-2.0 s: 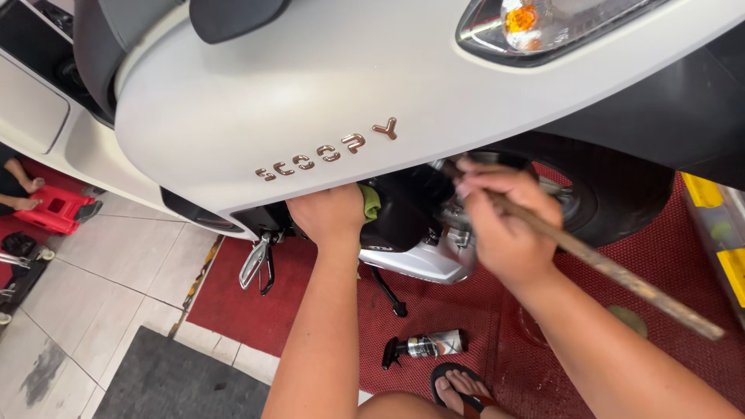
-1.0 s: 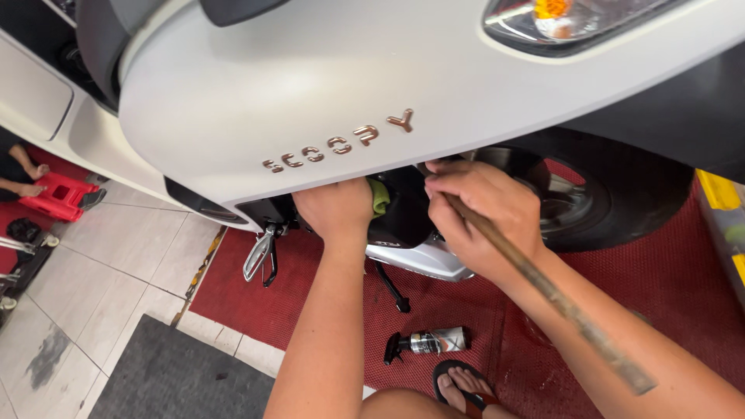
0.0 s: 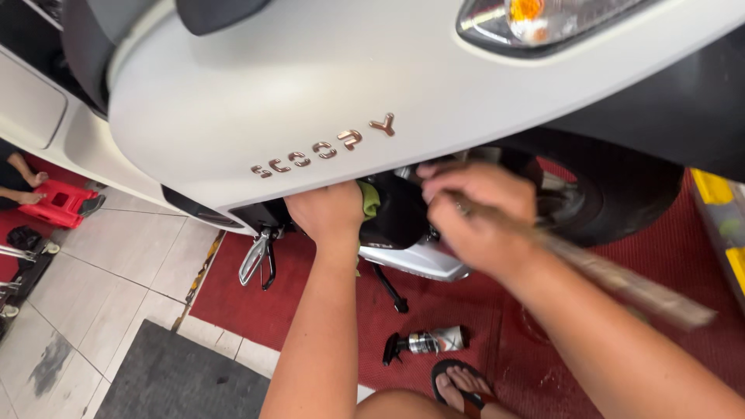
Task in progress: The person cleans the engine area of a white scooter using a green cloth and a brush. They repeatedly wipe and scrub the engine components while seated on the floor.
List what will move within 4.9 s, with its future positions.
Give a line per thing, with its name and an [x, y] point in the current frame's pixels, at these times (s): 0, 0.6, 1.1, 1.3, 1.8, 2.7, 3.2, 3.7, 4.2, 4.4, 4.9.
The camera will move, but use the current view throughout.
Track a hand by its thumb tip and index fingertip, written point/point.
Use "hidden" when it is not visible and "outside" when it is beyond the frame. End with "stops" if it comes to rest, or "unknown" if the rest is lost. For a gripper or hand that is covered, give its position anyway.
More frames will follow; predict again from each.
green cloth: [369, 200] [369, 200] [367, 200] [367, 203] [373, 210] [337, 209] [340, 197] [334, 202] stops
long wooden-handled brush: [556, 247] [553, 239] [565, 232] [521, 280] [607, 212] [599, 310] [653, 254] [575, 194] [538, 241] [532, 247] [489, 253]
left hand: [334, 150]/[325, 148] [333, 155]/[323, 156] [333, 150]/[326, 153] [331, 152]/[322, 150] [345, 158]/[336, 153] [355, 197]/[306, 167] [355, 187]/[306, 158] [354, 193]/[301, 162] stops
right hand: [436, 192]/[432, 188] [445, 163]/[445, 157] [441, 196]/[442, 191] [428, 193]/[427, 188] [470, 157]/[473, 149] [547, 317]/[550, 305] [528, 210]/[523, 202] [468, 168]/[461, 160] [438, 172]/[433, 163] [433, 176]/[430, 167] [397, 193]/[394, 189]

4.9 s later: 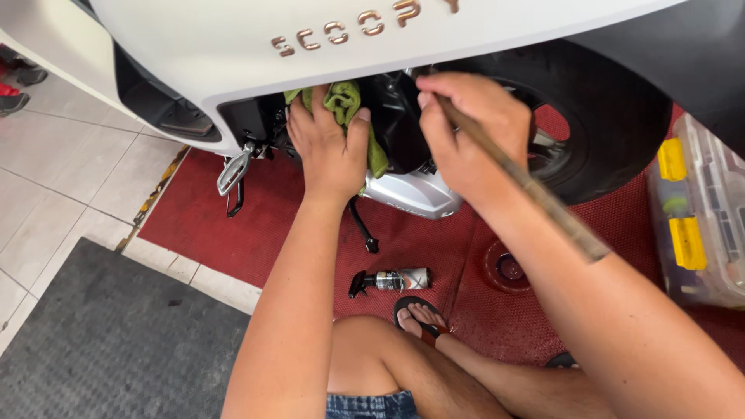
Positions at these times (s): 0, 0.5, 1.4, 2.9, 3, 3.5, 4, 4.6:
green cloth: [346, 108] [350, 107] [353, 101] [345, 110] [407, 98] [476, 184] [491, 263] [487, 184]
long wooden-handled brush: [510, 168] [557, 157] [498, 159] [645, 180] [660, 205] [606, 265] [699, 309] [699, 309]
left hand: [371, 104]/[317, 58] [373, 104]/[319, 59] [373, 102]/[326, 58] [358, 109]/[324, 90] [418, 95]/[383, 66] [513, 213]/[507, 186] [489, 226]/[460, 212] [386, 157]/[372, 137]
right hand: [430, 97]/[428, 92] [470, 73]/[464, 69] [415, 90]/[411, 79] [551, 149]/[552, 134] [578, 186]/[577, 170] [593, 280]/[612, 288] [515, 271]/[492, 234] [438, 134]/[461, 107]

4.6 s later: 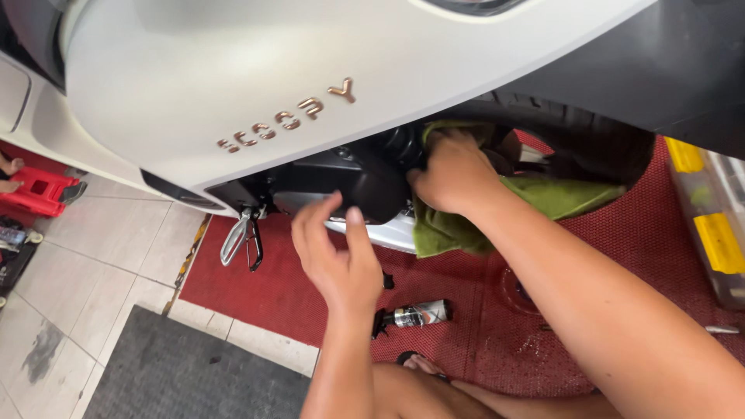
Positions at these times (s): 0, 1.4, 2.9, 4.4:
green cloth: [471, 215] [448, 210] [428, 175] [446, 197]
left hand: [354, 215]/[337, 197] [336, 126]/[319, 113] [330, 128]/[317, 119] [333, 120]/[305, 108]
right hand: [411, 174]/[431, 143] [444, 182]/[412, 162] [418, 171]/[417, 118] [412, 125]/[405, 100]

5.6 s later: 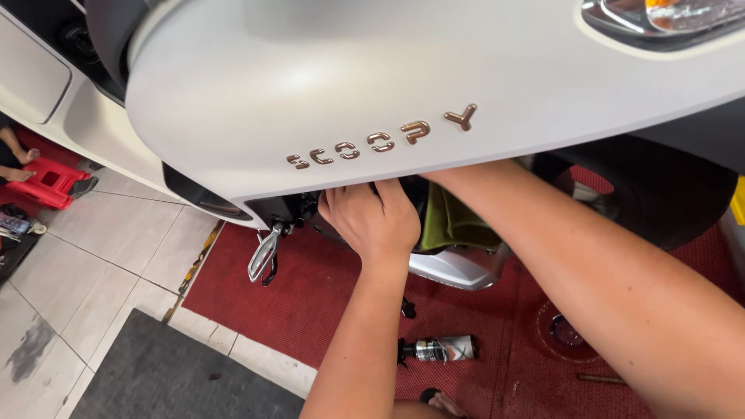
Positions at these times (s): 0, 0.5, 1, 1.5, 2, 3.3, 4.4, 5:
green cloth: [448, 221] [538, 216] [474, 268] [414, 240] [414, 244] [420, 242] [426, 244] [426, 246]
long wooden-handled brush: [608, 379] [608, 379] [608, 379] [680, 390] [709, 381] [727, 322] [599, 329] [611, 312]
left hand: [383, 162]/[370, 148] [381, 158]/[367, 145] [464, 254]/[424, 197] [367, 186]/[350, 163] [385, 158]/[366, 141] [391, 156]/[366, 140] [401, 151]/[371, 137] [407, 148]/[366, 134]
right hand: [374, 119]/[361, 92] [477, 187]/[473, 144] [479, 219]/[465, 210] [707, 374]/[696, 366] [668, 378]/[662, 367] [602, 287]/[601, 273] [505, 240]/[500, 236] [524, 217]/[532, 216]

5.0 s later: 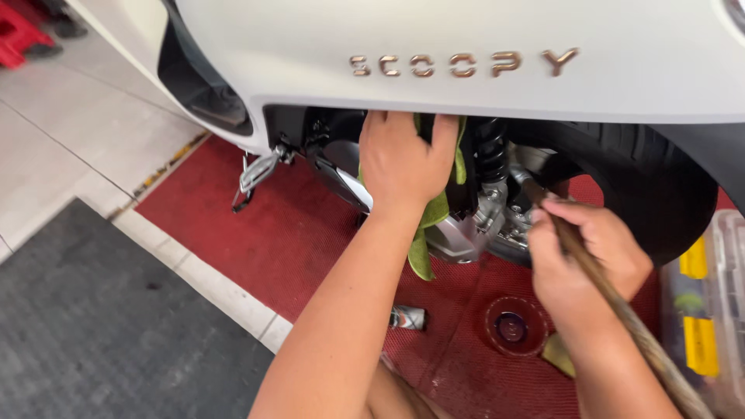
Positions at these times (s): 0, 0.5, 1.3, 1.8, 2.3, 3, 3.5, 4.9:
long wooden-handled brush: [605, 291] [545, 291] [570, 289] [575, 290] [560, 286] [620, 253] [661, 275] [707, 299]
right hand: [535, 206]/[543, 206] [508, 206]/[511, 204] [507, 207]/[517, 207] [516, 199]/[525, 198] [517, 195]/[528, 195] [543, 176]/[553, 177] [559, 223]/[560, 223] [545, 195]/[555, 190]

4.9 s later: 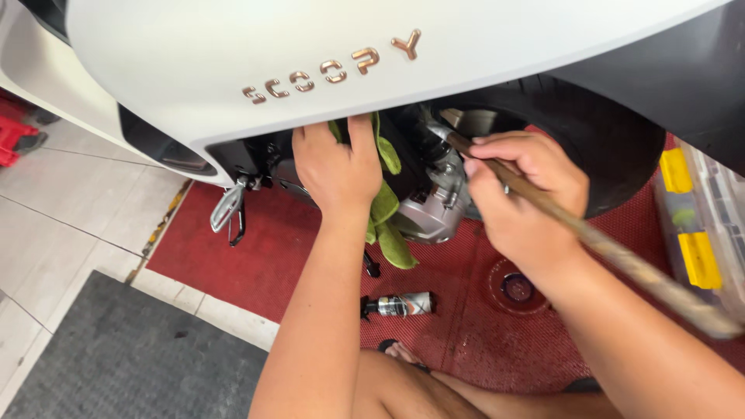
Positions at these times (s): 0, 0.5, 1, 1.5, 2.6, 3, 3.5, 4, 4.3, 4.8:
long wooden-handled brush: [582, 230] [502, 242] [507, 237] [506, 247] [479, 240] [486, 204] [509, 222] [518, 212] [522, 226] [506, 215]
left hand: [363, 107]/[332, 92] [363, 105]/[330, 91] [361, 105]/[327, 92] [360, 105]/[330, 91] [358, 108]/[330, 96] [343, 111]/[327, 95] [337, 114]/[326, 100] [321, 120]/[311, 103] [320, 119]/[306, 101] [321, 130]/[289, 109]
right hand: [472, 158]/[478, 151] [437, 163]/[442, 155] [439, 163]/[439, 155] [438, 152]/[439, 147] [424, 139]/[429, 130] [410, 143]/[413, 130] [444, 122]/[450, 114] [419, 135]/[421, 127] [431, 126]/[430, 118] [436, 120]/[436, 111]

